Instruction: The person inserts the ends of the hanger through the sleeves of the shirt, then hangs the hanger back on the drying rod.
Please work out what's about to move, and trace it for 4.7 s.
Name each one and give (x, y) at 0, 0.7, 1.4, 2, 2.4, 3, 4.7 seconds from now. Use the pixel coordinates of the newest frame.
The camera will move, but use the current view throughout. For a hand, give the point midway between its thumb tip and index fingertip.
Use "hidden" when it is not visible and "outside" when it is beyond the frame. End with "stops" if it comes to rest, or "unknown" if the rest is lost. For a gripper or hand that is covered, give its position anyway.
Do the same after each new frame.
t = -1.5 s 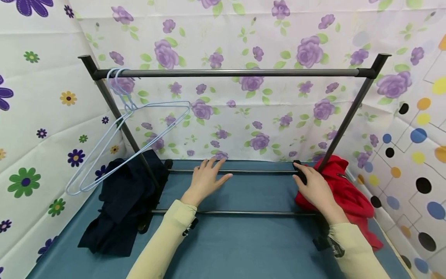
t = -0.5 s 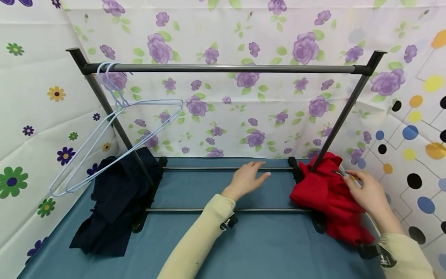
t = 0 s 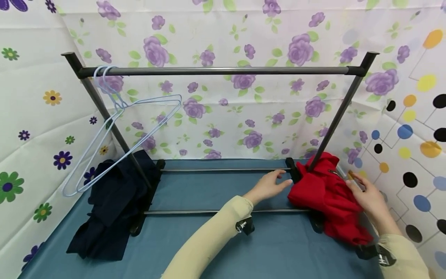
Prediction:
red shirt: (328, 198) (332, 203) (332, 209) (330, 200) (325, 187) (307, 168) (253, 221)
left hand: (285, 176) (299, 190) (310, 200) (308, 186) (294, 169) (263, 159) (239, 232)
right hand: (344, 175) (332, 188) (332, 193) (333, 178) (316, 170) (275, 164) (233, 234)

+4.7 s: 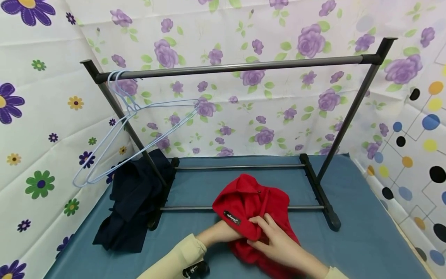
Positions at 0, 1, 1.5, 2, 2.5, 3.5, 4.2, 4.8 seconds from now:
red shirt: (259, 217) (256, 216) (258, 220) (263, 219) (266, 223) (267, 226) (264, 223) (254, 215)
left hand: (249, 228) (239, 211) (235, 207) (256, 213) (272, 227) (264, 237) (227, 210) (202, 187)
right hand: (243, 230) (253, 216) (272, 174) (250, 165) (243, 187) (246, 192) (272, 182) (285, 168)

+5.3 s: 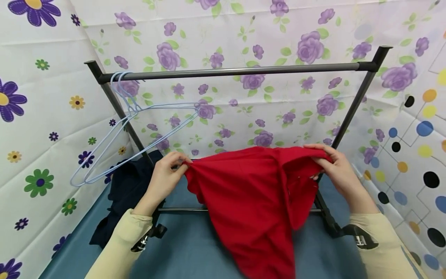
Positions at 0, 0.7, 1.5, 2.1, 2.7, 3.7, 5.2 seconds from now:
red shirt: (254, 198) (256, 190) (247, 220) (246, 222) (246, 221) (245, 218) (245, 213)
left hand: (189, 163) (181, 143) (204, 187) (204, 192) (205, 183) (251, 251) (223, 218)
right hand: (303, 150) (324, 133) (277, 184) (273, 198) (290, 184) (264, 188) (275, 184)

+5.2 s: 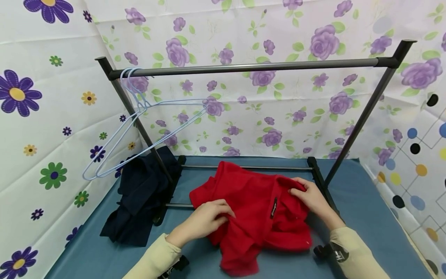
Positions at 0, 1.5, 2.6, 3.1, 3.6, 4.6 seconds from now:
red shirt: (252, 212) (267, 151) (258, 204) (255, 219) stops
left hand: (230, 217) (209, 117) (199, 163) (206, 195) (210, 212) (227, 222)
right hand: (283, 184) (335, 94) (300, 153) (283, 181) (277, 201) (270, 203)

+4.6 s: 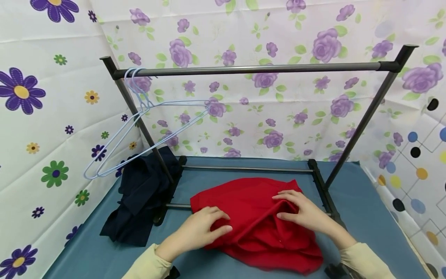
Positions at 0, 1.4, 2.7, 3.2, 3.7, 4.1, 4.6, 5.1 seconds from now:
red shirt: (255, 223) (256, 224) (247, 218) (247, 218) (249, 218) stops
left hand: (228, 224) (231, 224) (214, 170) (210, 167) (213, 170) (216, 172) (220, 187) (216, 182)
right hand: (271, 204) (270, 207) (264, 174) (268, 189) (271, 183) (272, 181) (271, 176) (271, 176)

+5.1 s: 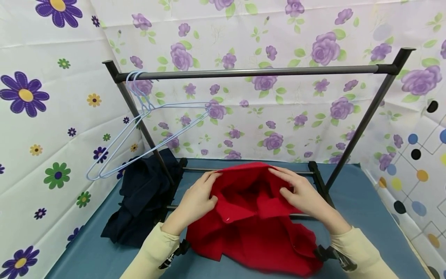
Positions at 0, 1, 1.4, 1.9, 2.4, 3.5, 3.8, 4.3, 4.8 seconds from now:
light blue wire hanger: (153, 132) (153, 132) (153, 132) (153, 132) (153, 130) (165, 129) (174, 130) (185, 134) (176, 120)
left hand: (216, 183) (223, 193) (205, 172) (145, 140) (131, 138) (139, 141) (144, 141) (152, 142) (144, 132)

